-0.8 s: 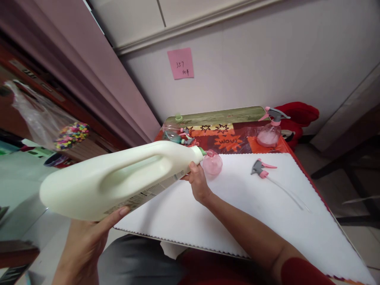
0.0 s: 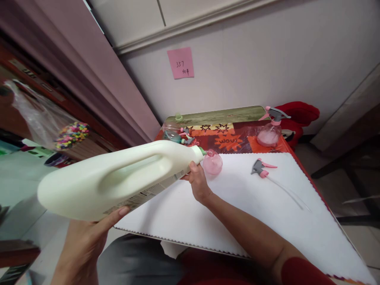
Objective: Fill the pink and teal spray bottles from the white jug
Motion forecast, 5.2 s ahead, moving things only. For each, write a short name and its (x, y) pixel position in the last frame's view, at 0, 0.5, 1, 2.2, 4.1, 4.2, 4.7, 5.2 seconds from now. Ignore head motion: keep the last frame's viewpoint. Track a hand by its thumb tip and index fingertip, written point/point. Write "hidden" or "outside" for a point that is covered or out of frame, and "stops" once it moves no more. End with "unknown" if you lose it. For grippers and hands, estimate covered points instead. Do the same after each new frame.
white detergent jug: (125, 179) (124, 178) (124, 179) (150, 176) (127, 175) stops
round pink bottle: (212, 164) (212, 164) (212, 164) (212, 164) (212, 164) (212, 164) (208, 167) (160, 174)
pink and grey spray head: (261, 169) (261, 169) (261, 169) (261, 169) (261, 169) (261, 169) (261, 172) (273, 112)
left hand: (129, 201)/(108, 175) (128, 202)/(109, 176) (128, 202)/(110, 176) (150, 200)/(137, 180) (168, 201)/(138, 191) (175, 196)/(150, 184) (225, 176)/(206, 157) (181, 175)/(177, 161)
right hand: (190, 162)/(182, 156) (190, 161)/(182, 156) (190, 161)/(182, 156) (184, 163)/(189, 150) (232, 175)/(231, 173) (246, 169)/(248, 169) (259, 177)/(264, 179) (266, 124)/(275, 123)

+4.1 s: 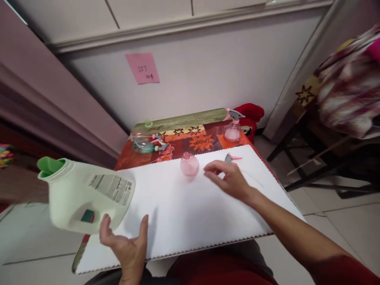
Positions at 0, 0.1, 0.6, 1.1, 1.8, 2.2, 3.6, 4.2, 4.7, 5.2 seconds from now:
round pink bottle: (189, 165) (189, 165) (185, 171) (135, 189) (91, 210) (98, 200) (96, 208) (85, 213) (88, 217) (86, 205)
pink and grey spray head: (230, 158) (231, 160) (232, 166) (229, 116) (54, 43) (45, 94) (109, 121) (102, 132) (62, 140) (102, 136)
left hand: (148, 217)/(107, 217) (155, 210)/(122, 205) (203, 176)/(183, 162) (158, 186)/(152, 172) (110, 199)/(130, 179) (107, 191)/(134, 172) (118, 184)/(165, 180) (147, 198)/(112, 186) (105, 185)/(155, 181) (140, 199)/(104, 186)
right hand: (207, 174)/(206, 172) (219, 167)/(220, 166) (231, 171)/(235, 172) (225, 127)/(231, 126) (9, 65)/(49, 63) (38, 124)/(65, 114) (128, 126)/(135, 146) (119, 140)/(121, 155) (95, 157)/(110, 164) (114, 139)/(123, 154)

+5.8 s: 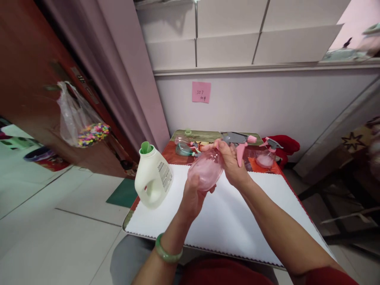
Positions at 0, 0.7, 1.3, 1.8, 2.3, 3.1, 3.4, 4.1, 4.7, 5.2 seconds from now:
round pink bottle: (206, 170) (219, 174) (251, 153) (250, 159) stops
pink and grey spray head: (236, 142) (229, 154) (259, 140) (255, 147) stops
round teal bottle: (184, 149) (184, 149) (184, 149) (184, 149) (184, 149) (193, 153) (202, 179) (206, 190) (209, 197) (211, 200)
green and grey spray head: (196, 154) (196, 154) (196, 154) (196, 154) (196, 155) (212, 149) (214, 152) (220, 161) (230, 163) (224, 172)
left hand: (198, 172)/(205, 163) (209, 178)/(214, 175) (210, 191)/(203, 179) (211, 194)/(204, 181) (210, 195)/(201, 182) (198, 187)/(183, 176) (190, 177)/(196, 172) (206, 202)/(207, 200) (181, 191)/(213, 195) (218, 219)/(206, 185)
right hand: (219, 142)/(208, 151) (216, 181)/(224, 164) (246, 154)/(256, 148) (242, 169)/(253, 161) (194, 158)/(195, 154) (204, 152)/(206, 153) unknown

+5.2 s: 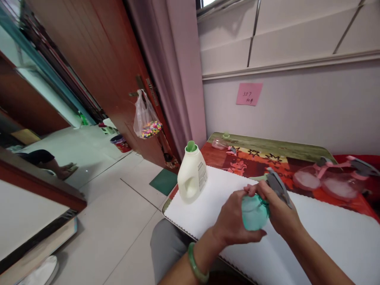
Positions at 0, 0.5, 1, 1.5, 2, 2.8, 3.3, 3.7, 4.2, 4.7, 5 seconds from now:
white detergent jug: (192, 173) (192, 173) (192, 173) (192, 173) (193, 171) (206, 206) (206, 200) (206, 192) (207, 182) (207, 176) (206, 175)
round teal bottle: (254, 212) (216, 202) (251, 181) stops
green and grey spray head: (275, 185) (307, 164) (306, 201) (306, 208) stops
left hand: (264, 238)/(251, 194) (214, 195)/(218, 196) (260, 193)/(249, 173) (248, 202)/(234, 179) (193, 181)/(187, 179) (206, 204)/(200, 199) (199, 224)/(188, 203) (203, 210)/(192, 194) (206, 196)/(193, 179) (206, 189)/(194, 175) (206, 189)/(193, 174)
right hand: (259, 182)/(261, 196) (299, 172)/(306, 175) (313, 211)/(311, 203) (321, 217)/(323, 203) (264, 229)/(257, 222) (222, 213)/(216, 197) (229, 205)/(222, 193) (242, 187)/(229, 182) (248, 183)/(242, 173) (247, 180)/(242, 172) (246, 180)/(240, 172)

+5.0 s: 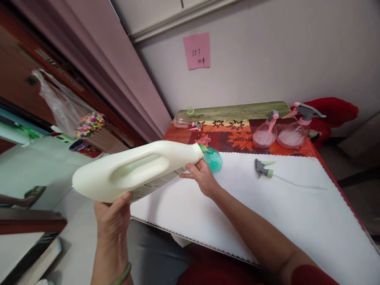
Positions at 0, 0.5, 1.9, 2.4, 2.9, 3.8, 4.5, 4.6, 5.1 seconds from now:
white detergent jug: (140, 171) (139, 170) (135, 169) (134, 168) (133, 169) (127, 172) (123, 173) stops
left hand: (132, 190)/(117, 175) (133, 188)/(116, 173) (131, 188)/(113, 172) (130, 189)/(109, 171) (129, 190)/(109, 171) (125, 193)/(107, 179) (123, 195)/(104, 181) stops

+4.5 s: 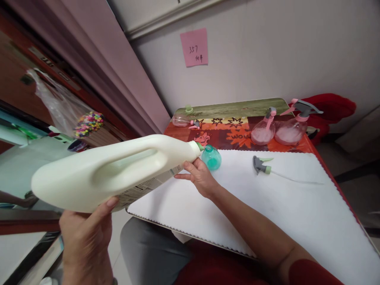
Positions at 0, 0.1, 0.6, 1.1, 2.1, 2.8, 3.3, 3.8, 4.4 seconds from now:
white detergent jug: (122, 172) (122, 172) (120, 173) (118, 174) (114, 175) stops

